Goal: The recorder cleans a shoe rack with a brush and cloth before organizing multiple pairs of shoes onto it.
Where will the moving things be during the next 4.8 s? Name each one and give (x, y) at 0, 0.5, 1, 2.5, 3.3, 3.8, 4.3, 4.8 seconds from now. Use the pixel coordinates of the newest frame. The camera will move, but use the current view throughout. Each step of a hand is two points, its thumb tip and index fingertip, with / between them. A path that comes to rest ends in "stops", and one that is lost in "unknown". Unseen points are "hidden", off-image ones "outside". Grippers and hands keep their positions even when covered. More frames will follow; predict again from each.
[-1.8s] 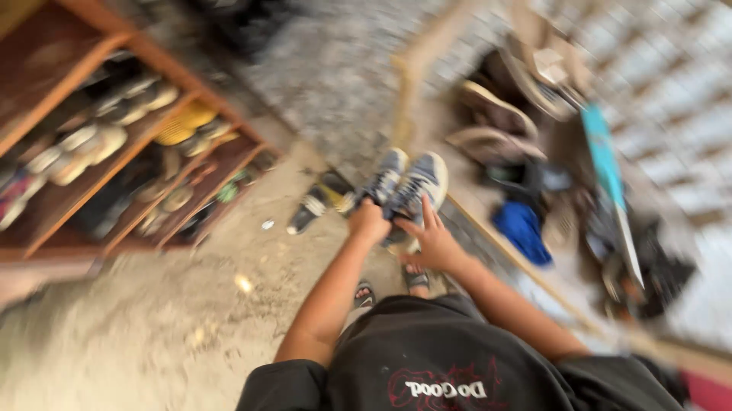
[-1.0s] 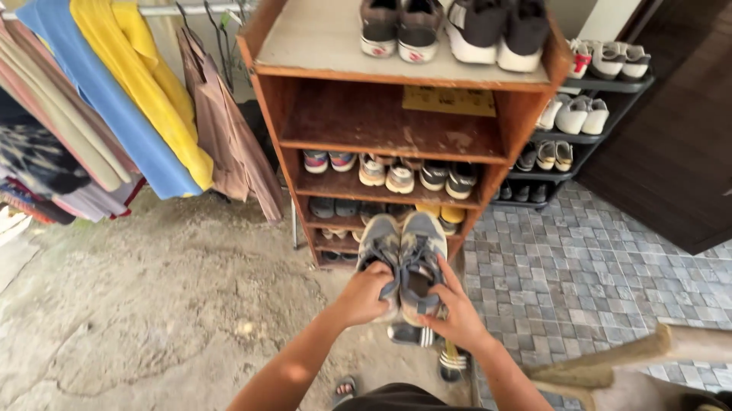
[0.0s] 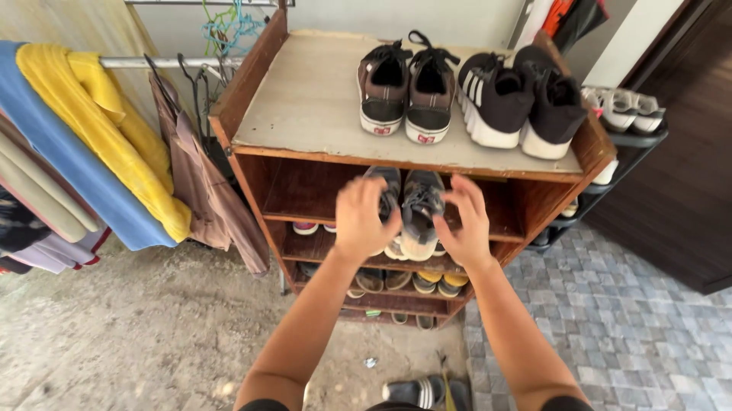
gray-blue Nike sneaker (left shoe): (385, 203) (385, 203) (385, 203) (358, 198) (379, 82) (386, 71) (383, 69) (376, 78)
gray-blue Nike sneaker (right shoe): (421, 212) (421, 212) (421, 212) (507, 206) (429, 87) (431, 74) stops
brown and black Vans sneaker (left shoe): (383, 89) (379, 78) (289, 72) (280, 82) stops
brown and black Vans sneaker (right shoe): (430, 94) (427, 85) (332, 76) (326, 88) stops
left hand: (395, 210)/(385, 184) (393, 127)/(376, 84) (296, 112)/(278, 73) (320, 261)/(293, 226) (387, 120)/(377, 89) (401, 125)/(390, 81) (441, 129)/(440, 89) (441, 126)/(435, 89)
right hand: (433, 215)/(439, 196) (403, 129)/(431, 96) (309, 117)/(329, 83) (546, 296)/(573, 250) (419, 128)/(443, 102) (421, 123)/(446, 87) (474, 114)/(502, 87) (475, 113)/(503, 87)

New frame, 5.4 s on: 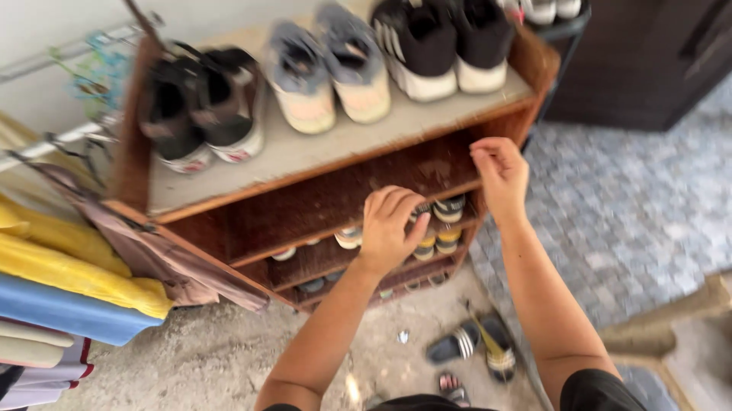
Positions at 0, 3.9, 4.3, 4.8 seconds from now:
yellow 3M sandpaper sheet: hidden hidden (507, 218) (469, 230)
black and gray work glove: hidden (423, 126) (462, 193) (433, 194)
left hand: (424, 210)/(418, 191) (421, 160)/(418, 161) (476, 264)/(475, 257) (435, 222)/(406, 179)

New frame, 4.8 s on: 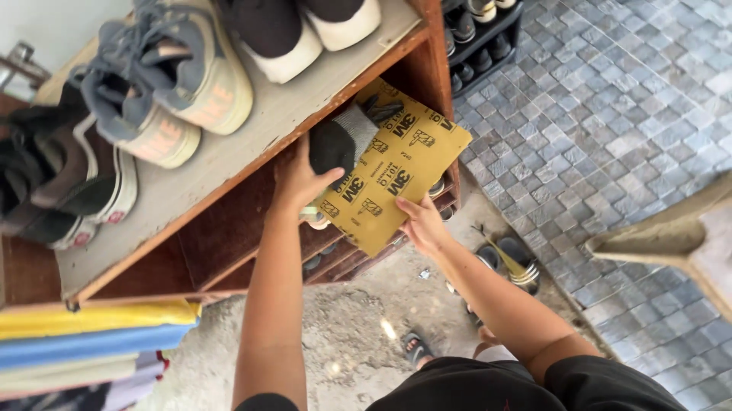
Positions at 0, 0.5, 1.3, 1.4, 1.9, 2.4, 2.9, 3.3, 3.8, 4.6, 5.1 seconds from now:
yellow 3M sandpaper sheet: (391, 169) (417, 239) (546, 280) (561, 255) (598, 152) (567, 40) outside outside (291, 67) (299, 122) (325, 28)
black and gray work glove: (337, 143) (361, 254) (444, 280) (483, 258) (567, 138) (543, 42) outside outside (311, 112) (338, 186) (365, 186)
left hand: (346, 174)/(305, 135) (375, 270)/(367, 252) (455, 294)/(448, 277) (492, 276)/(484, 258) (576, 151)/(525, 134) (531, 45)/(510, 53) outside (375, 3)/(362, 18) (318, 117)/(312, 133) (347, 192)/(346, 207) (370, 192)/(380, 207)
right hand: (400, 199)/(399, 180) (430, 275)/(422, 263) (579, 273)/(571, 252) (595, 261)/(594, 240) (621, 173)/(612, 157) (604, 41)/(586, 32) outside outside (302, 38)/(277, 25) (295, 82)/(286, 90) (297, 103)/(292, 113)

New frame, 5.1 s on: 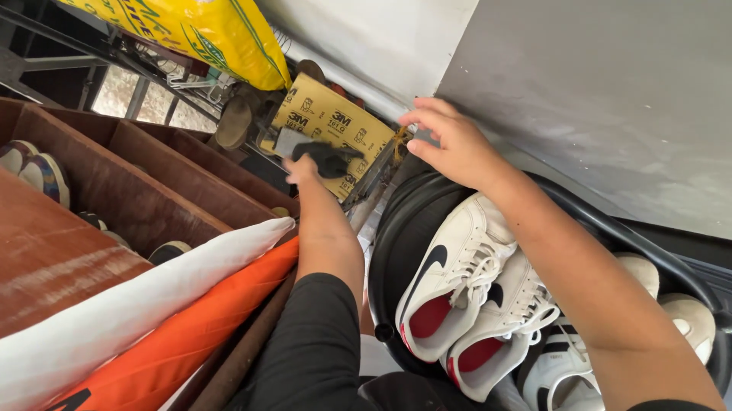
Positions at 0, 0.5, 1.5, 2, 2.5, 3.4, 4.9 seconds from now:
black and gray work glove: (315, 155) (335, 148) hidden hidden hidden hidden hidden
left hand: (305, 157)/(280, 158) (370, 108)/(360, 104) (309, 376)/(316, 347) (87, 371)/(104, 346) (16, 217)/(38, 199) (85, 193)/(115, 198) (55, 399)/(113, 390)
right hand: (410, 145)/(400, 121) (465, 166)/(458, 142) (386, 363)/(379, 345) (187, 310)/(180, 294) (159, 161)/(164, 147) (150, 273)/(173, 274) (69, 375)/(84, 387)

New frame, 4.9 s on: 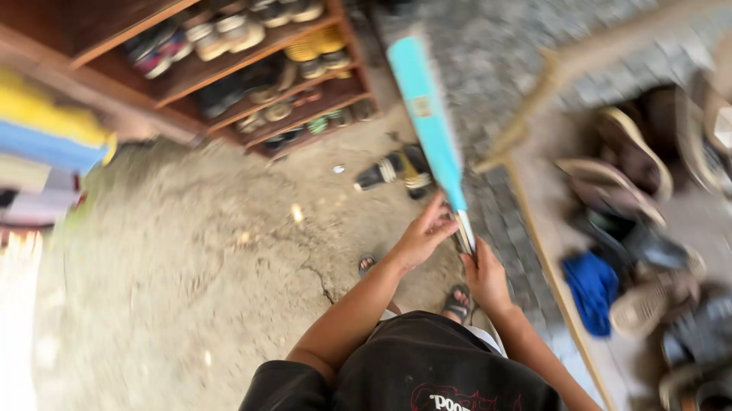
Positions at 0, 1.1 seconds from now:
turquoise long-handled brush: (435, 137) (152, 6)
left hand: (454, 226)/(441, 190) (202, 186)/(204, 172)
right hand: (468, 254)/(477, 239) (264, 80)/(261, 50)

